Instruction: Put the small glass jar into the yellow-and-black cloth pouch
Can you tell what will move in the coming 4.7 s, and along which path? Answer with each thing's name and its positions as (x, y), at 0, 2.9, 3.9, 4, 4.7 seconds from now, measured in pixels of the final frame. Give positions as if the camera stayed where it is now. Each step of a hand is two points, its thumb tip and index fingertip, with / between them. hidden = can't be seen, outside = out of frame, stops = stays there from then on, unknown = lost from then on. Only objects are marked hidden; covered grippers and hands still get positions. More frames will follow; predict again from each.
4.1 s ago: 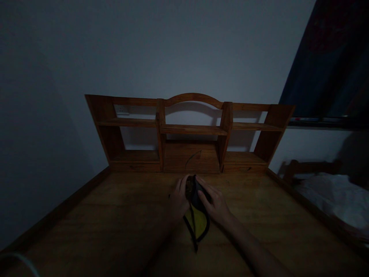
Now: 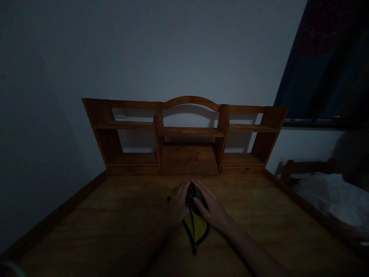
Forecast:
left hand: (192, 199)/(192, 182) (191, 191)/(182, 175) (189, 191)/(186, 176) stops

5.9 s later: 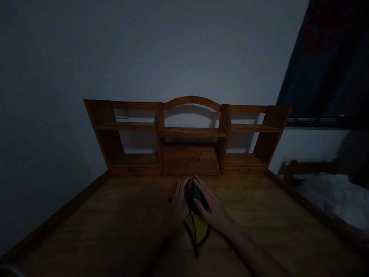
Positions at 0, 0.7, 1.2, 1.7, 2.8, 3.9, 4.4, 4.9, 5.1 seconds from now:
left hand: (192, 195)/(191, 179) (193, 196)/(192, 179) (191, 192)/(184, 176) unknown
right hand: (197, 201)/(195, 181) (196, 203)/(195, 182) (197, 202)/(191, 189) (195, 204)/(191, 185) (196, 203)/(191, 187) (202, 201)/(194, 190) (194, 204)/(195, 182) (195, 204)/(194, 184) (198, 201)/(194, 186)

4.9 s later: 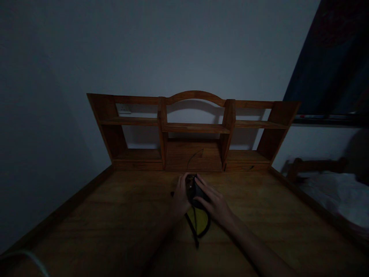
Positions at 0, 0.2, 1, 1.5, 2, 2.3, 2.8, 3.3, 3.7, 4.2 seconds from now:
right hand: (198, 199)/(196, 180) (201, 196)/(197, 181) (196, 201)/(199, 178) (200, 197)/(196, 181) (204, 197)/(195, 188) (202, 197)/(195, 185) (197, 199)/(196, 179) (199, 198)/(197, 181) stops

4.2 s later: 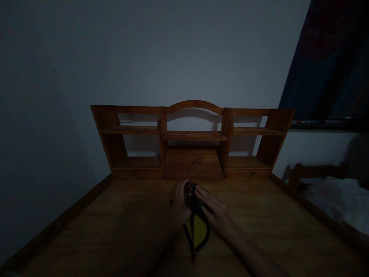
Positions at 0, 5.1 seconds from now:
left hand: (192, 195)/(188, 181) (198, 204)/(195, 183)
right hand: (203, 206)/(196, 192) (203, 191)/(197, 186)

